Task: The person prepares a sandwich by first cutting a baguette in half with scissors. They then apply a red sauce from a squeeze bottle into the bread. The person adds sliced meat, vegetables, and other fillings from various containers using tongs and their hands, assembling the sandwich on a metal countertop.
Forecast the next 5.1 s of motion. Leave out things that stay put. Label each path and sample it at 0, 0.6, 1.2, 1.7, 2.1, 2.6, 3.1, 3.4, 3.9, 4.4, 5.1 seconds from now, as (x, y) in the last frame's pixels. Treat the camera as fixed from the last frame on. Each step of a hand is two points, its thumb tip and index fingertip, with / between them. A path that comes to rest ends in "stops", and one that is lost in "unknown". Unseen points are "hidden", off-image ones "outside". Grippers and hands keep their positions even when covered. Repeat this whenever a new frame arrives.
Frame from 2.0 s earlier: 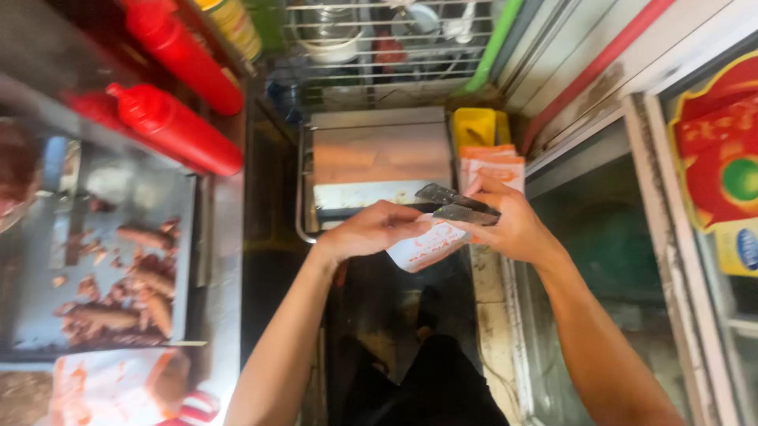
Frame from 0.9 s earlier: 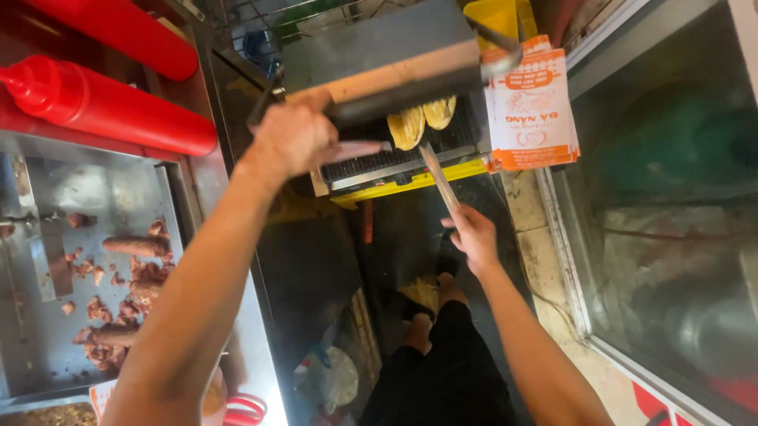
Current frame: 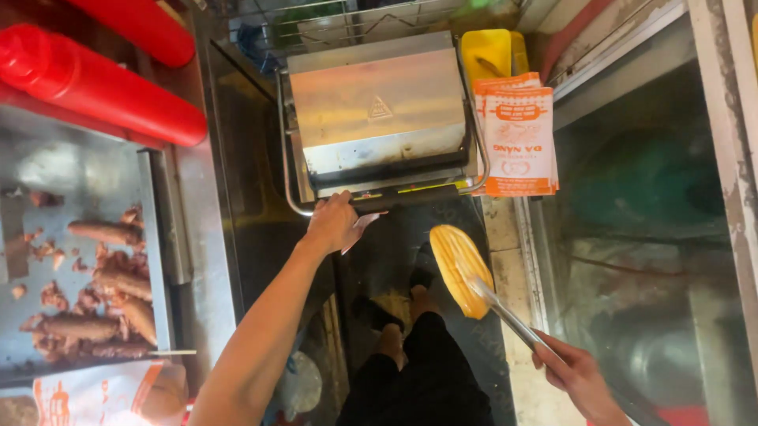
metal tongs: (519, 325) (367, 274) (200, 365) (550, 139) (592, 108) (499, 153) (460, 240) (464, 236) (435, 138) (496, 266) (395, 212)
steel sandwich press lid: (379, 112) (376, 109) (376, 109) (376, 109) (376, 109) (376, 109) (380, 104) (379, 94) (387, 45) (382, 100) (365, 118)
white and orange paper sleeve: (361, 228) outside (60, 414) (87, 391) stops
white and orange paper sleeve: (518, 142) (518, 142) (518, 142) (518, 142) (518, 142) (451, 218) (379, 220) (364, 209) (343, 106) (359, 224) (161, 193)
toasted sandwich: (461, 271) (212, 303) (158, 365) (123, 406) (123, 406) (123, 406) (123, 406) hidden hidden hidden hidden
toasted sandwich: hidden hidden hidden hidden hidden hidden hidden hidden (426, 114) (466, 239) (314, 208)
left hand: (372, 219)/(344, 240) (29, 358)/(21, 337) (108, 422)/(108, 413) (323, 211)/(314, 218) (547, 202)/(545, 156) (444, 195)/(450, 199) (369, 222)/(368, 210) (358, 215)/(350, 203) (335, 102)/(324, 100) (359, 225)/(350, 223) (100, 233)/(101, 195)
right hand: (539, 348)/(525, 332) (430, 280)/(406, 240) (231, 373)/(236, 329) (534, 175)/(550, 173) (552, 155)/(564, 163) (485, 190)/(496, 182) (459, 280)/(473, 257) (476, 257)/(468, 258) (438, 158)/(439, 156) (520, 298)/(512, 298) (449, 217)/(418, 199)

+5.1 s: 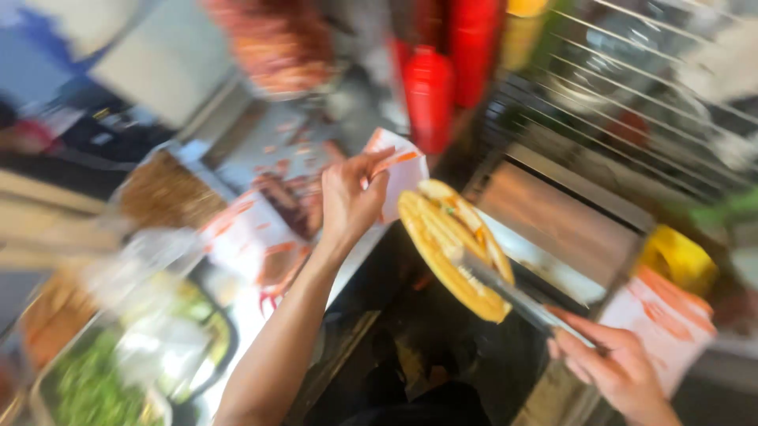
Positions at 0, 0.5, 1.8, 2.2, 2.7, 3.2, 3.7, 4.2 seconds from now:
metal tongs: (527, 305) (277, 272) (306, 196) stops
white and orange paper sleeve: (251, 237) hidden hidden hidden hidden (275, 243) (252, 325) hidden
white and orange paper sleeve: (397, 172) (244, 219) (265, 224) (242, 252) (270, 229) (329, 196) (277, 276) (233, 249)
sandwich in white and orange paper sleeve: hidden hidden hidden hidden hidden (259, 265) (244, 357) hidden
clear plastic carrier bag: hidden (153, 257) (153, 257) (153, 257) (153, 257) (156, 260) (91, 313) (187, 282)
left hand: (379, 175)/(393, 157) (254, 244)/(247, 247) (223, 226)/(217, 238) (202, 261)/(202, 258) (212, 275)/(211, 243) (100, 289)/(106, 290) (20, 335)/(26, 317) (146, 347)/(139, 340)
right hand: (561, 342)/(544, 311) (301, 270)/(304, 259) (231, 242)/(246, 238) (176, 282)/(199, 234) (208, 273)/(213, 267) (286, 208)/(279, 220) (265, 231)/(267, 253) (147, 257)/(164, 297)

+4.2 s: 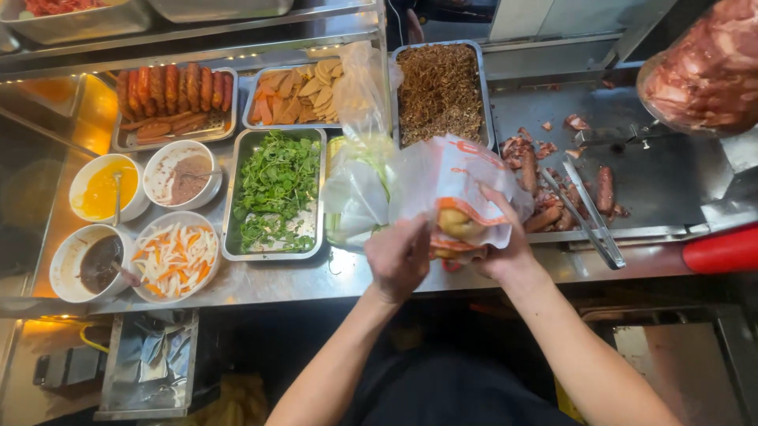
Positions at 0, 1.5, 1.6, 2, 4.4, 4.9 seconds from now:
white and orange paper sleeve: (471, 189) (446, 186) (441, 180) (451, 172) hidden hidden
left hand: (424, 225)/(429, 217) (393, 156)/(376, 158) (398, 153)/(389, 180) (420, 145)/(419, 138) unknown
right hand: (478, 162)/(454, 198) (440, 189)/(485, 192) (457, 196)/(496, 175) (488, 145)/(496, 135) outside outside

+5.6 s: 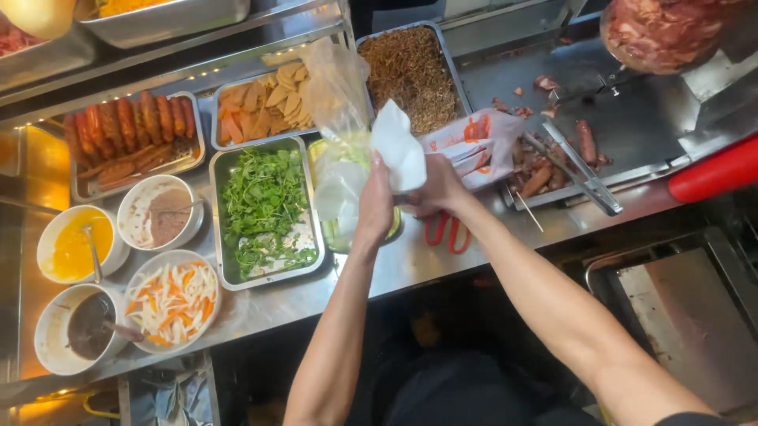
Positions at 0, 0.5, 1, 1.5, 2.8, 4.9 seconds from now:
white and orange paper sleeve: (471, 148) (464, 141) (487, 149) (460, 161) (443, 165) outside
clear plastic carrier bag: (468, 151) (457, 148) (482, 152) (454, 164) (440, 167) outside
white paper napkins: (398, 148) (410, 168) hidden hidden hidden hidden
left hand: (381, 155)/(388, 149) (372, 137)/(384, 140) (443, 147)/(429, 134) (402, 150)/(387, 146) (396, 164)/(388, 135) unknown
right hand: (413, 213)/(409, 175) (388, 208)/(402, 182) (399, 198)/(407, 191) (524, 195)/(538, 203) (483, 181)/(492, 141) outside

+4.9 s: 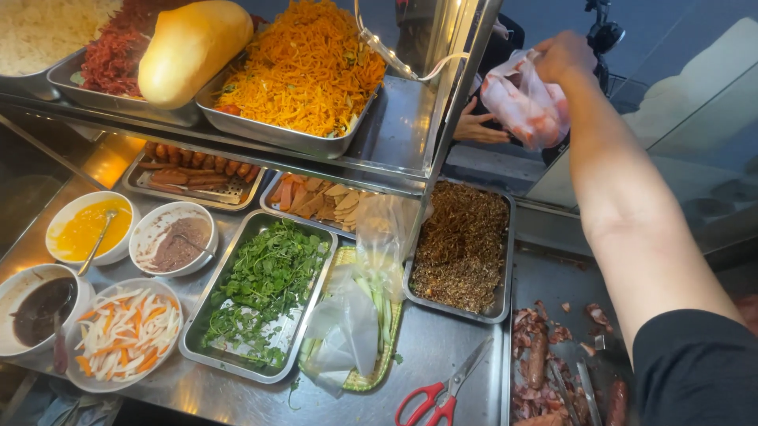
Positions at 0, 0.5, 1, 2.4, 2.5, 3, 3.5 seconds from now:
red-handled scissors: (450, 388) (450, 388) (450, 388) (448, 382) (443, 399) outside outside
baguette roll: (193, 50) (193, 50) hidden (223, 261) (222, 273) (181, 287) (258, 284)
right hand: (530, 55)/(533, 50) (553, 75)/(545, 65) (525, 100)/(525, 95) (424, 421)/(450, 397) outside outside outside

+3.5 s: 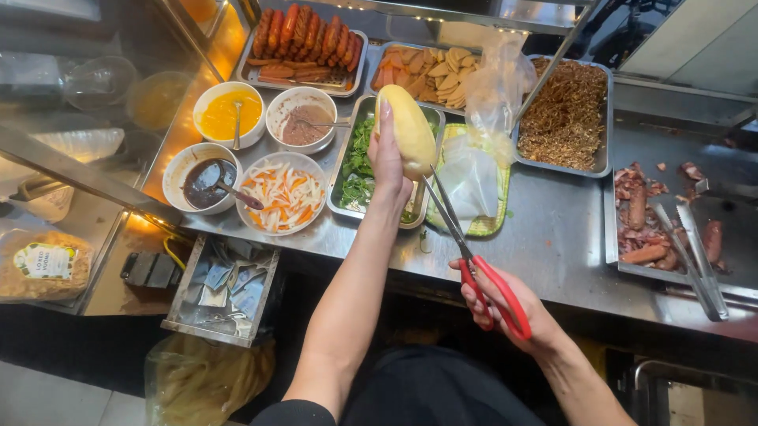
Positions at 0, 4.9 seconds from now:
red-handled scissors: (471, 260) (465, 233)
baguette roll: (406, 130) (531, 221)
right hand: (477, 277)/(449, 265) (440, 253)/(440, 236)

